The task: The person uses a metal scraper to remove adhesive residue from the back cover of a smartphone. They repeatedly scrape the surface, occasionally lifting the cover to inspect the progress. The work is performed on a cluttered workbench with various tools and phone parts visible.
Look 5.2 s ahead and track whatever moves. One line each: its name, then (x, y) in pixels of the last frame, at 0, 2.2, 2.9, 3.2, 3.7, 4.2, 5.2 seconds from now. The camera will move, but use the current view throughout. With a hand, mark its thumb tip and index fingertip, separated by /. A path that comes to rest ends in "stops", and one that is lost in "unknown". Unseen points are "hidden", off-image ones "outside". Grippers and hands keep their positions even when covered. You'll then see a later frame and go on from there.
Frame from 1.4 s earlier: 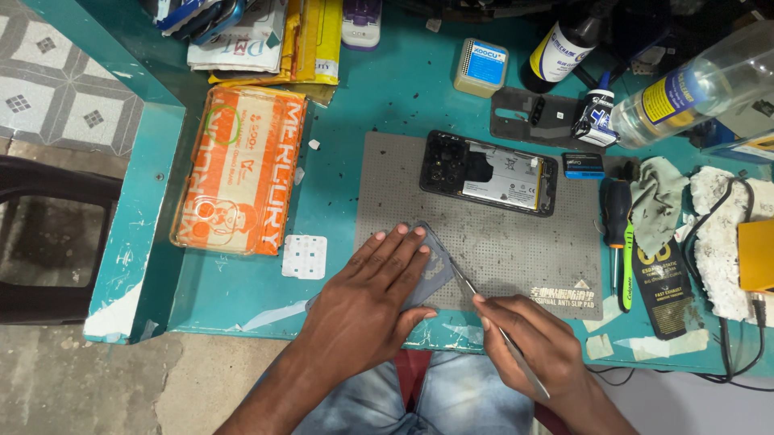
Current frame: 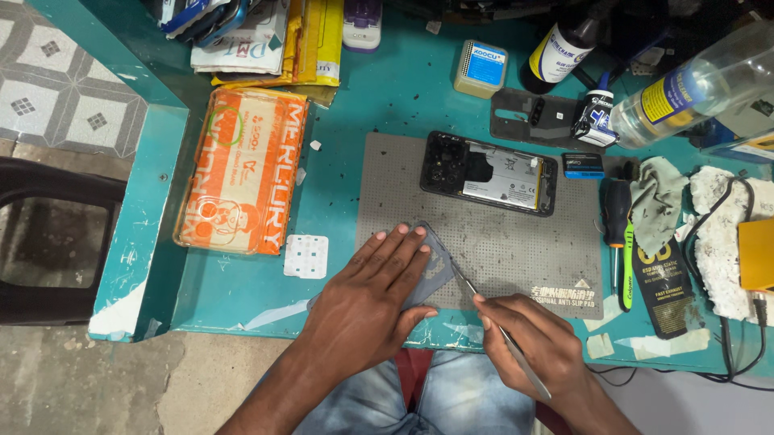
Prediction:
blue-gray phone back cover: (399, 283) (394, 247) (377, 280) (371, 288) (400, 275) (399, 285) (393, 285)
metal scraper: (501, 331) hidden (450, 281) (506, 315) (525, 329) (523, 335) (509, 336)
left hand: (434, 314)/(422, 249) (420, 239)/(421, 244) (433, 261)/(421, 269) (438, 251)/(423, 253) (414, 246)/(411, 243) (449, 305)/(429, 247) (446, 322)/(428, 257)

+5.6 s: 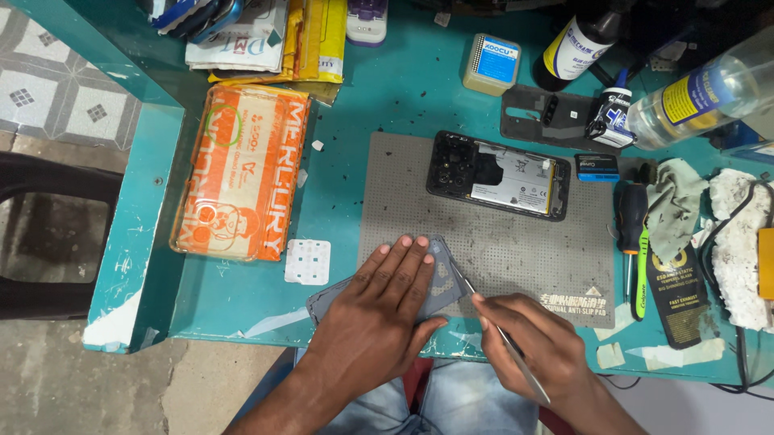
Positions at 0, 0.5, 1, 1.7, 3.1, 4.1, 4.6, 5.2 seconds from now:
metal scraper: (501, 332) (516, 339) (498, 331) (504, 334) (506, 339) (507, 339) (509, 337) (500, 329)

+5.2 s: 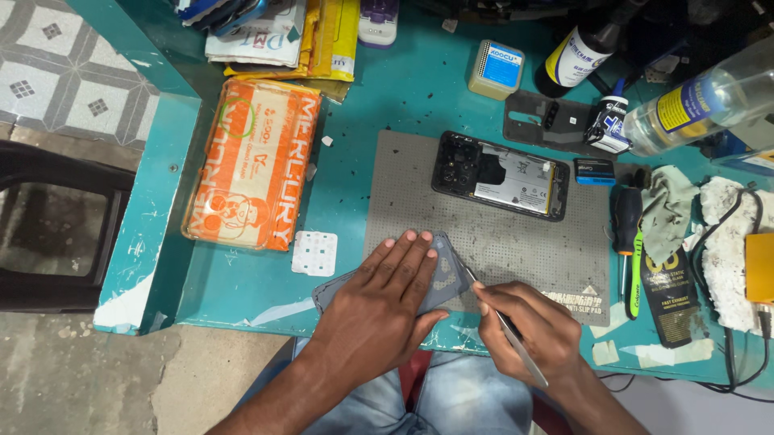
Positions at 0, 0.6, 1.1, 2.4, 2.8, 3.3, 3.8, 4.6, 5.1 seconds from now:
blue-gray phone back cover: (393, 284) (393, 283) (393, 285) (392, 284) (390, 284) (390, 283) (390, 283) (394, 277) (431, 264)
metal scraper: (501, 320) (502, 322) (499, 319) (511, 312) (510, 315) (500, 312) (489, 302) (543, 313) (569, 337)
left hand: (445, 317)/(427, 254) (443, 316)/(426, 254) (441, 319)/(425, 256) (441, 322)/(422, 258) (441, 320)/(423, 256) (440, 320)/(423, 257) (439, 321)/(422, 258) (439, 319)/(434, 259) (413, 326)/(466, 313)
right hand: (483, 299)/(482, 287) (485, 303)/(481, 288) (480, 299)/(475, 283) (491, 291)/(485, 275) (488, 294)/(486, 280) (479, 290)/(475, 276) (466, 284)/(463, 267) (524, 295)/(514, 275) (555, 325)/(555, 299)

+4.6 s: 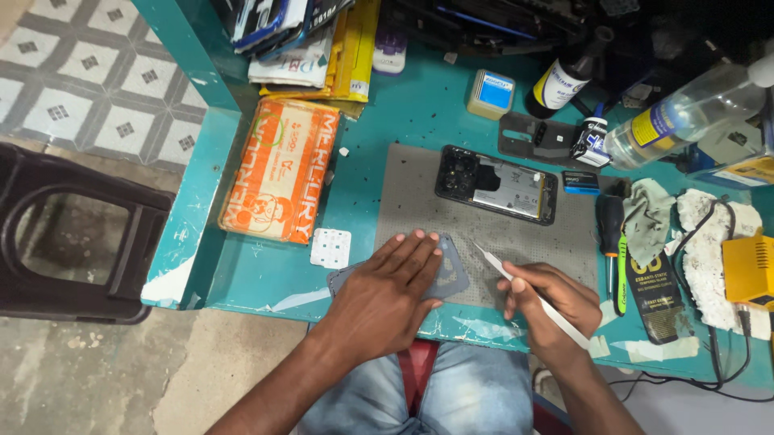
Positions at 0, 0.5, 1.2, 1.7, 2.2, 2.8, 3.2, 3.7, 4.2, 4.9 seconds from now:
blue-gray phone back cover: (399, 271) (432, 260) (431, 251) (428, 250) (441, 253) (447, 254) (445, 252) stops
metal scraper: (532, 297) (556, 319) (564, 309) (561, 312) (552, 323) (548, 352) (545, 356) (539, 354) (540, 347) (550, 345)
left hand: (439, 304)/(435, 251) (416, 312)/(464, 301) (483, 292)/(494, 289) (492, 279)/(486, 273) (450, 248)/(436, 259) (401, 320)/(409, 299) (477, 320)/(476, 281) stops
right hand: (515, 282)/(506, 266) (543, 309)/(542, 286) (555, 301)/(546, 280) (550, 302)/(544, 281) (535, 308)/(531, 289) (534, 326)/(529, 314) (533, 332)/(528, 315) (528, 336)/(521, 315) (529, 326)/(524, 310) (534, 321)/(527, 309)

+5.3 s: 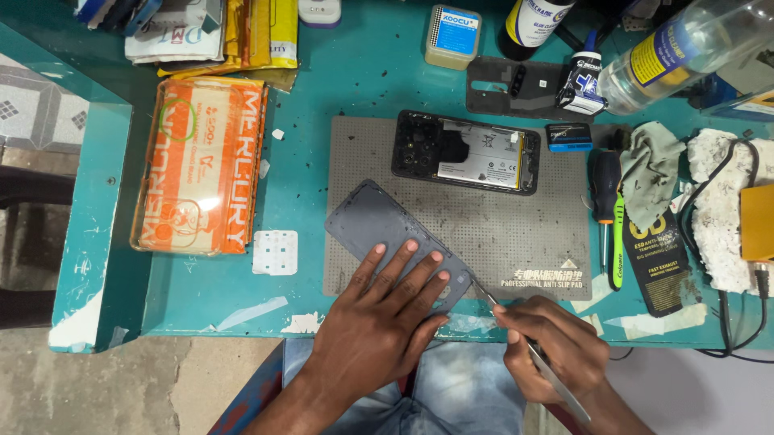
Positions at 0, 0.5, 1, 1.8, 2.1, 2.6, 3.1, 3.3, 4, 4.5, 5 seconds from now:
metal scraper: (531, 349) (534, 348) (526, 349) (536, 348) (528, 343) (513, 337) (525, 342) (520, 341) (536, 348) (526, 341) (533, 346)
right hand: (516, 321)/(504, 308) (517, 320)/(510, 306) (511, 322)/(501, 308) (517, 320)/(508, 309) (506, 317)/(501, 307) (495, 317)/(489, 301) (503, 317)/(498, 304) (501, 315)/(495, 299) (515, 318)/(509, 307) (508, 315)/(502, 301) (513, 318)/(507, 307)

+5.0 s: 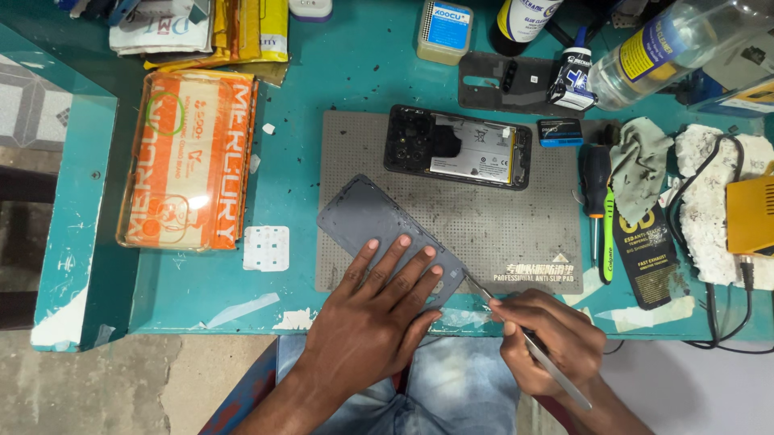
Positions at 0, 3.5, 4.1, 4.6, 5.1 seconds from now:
blue-gray phone back cover: (391, 242) (401, 246) (401, 269) (396, 262) (395, 260)
metal scraper: (527, 340) hidden (524, 332) (517, 353) (505, 345)
left hand: (438, 321)/(436, 273) (378, 266)/(379, 250) (422, 319)/(408, 274) (405, 306)/(408, 263) (404, 304)/(408, 264)
right hand: (508, 313)/(501, 301) (477, 282)/(473, 264) (501, 325)/(498, 297) (505, 335)/(487, 309) (493, 327)/(479, 304)

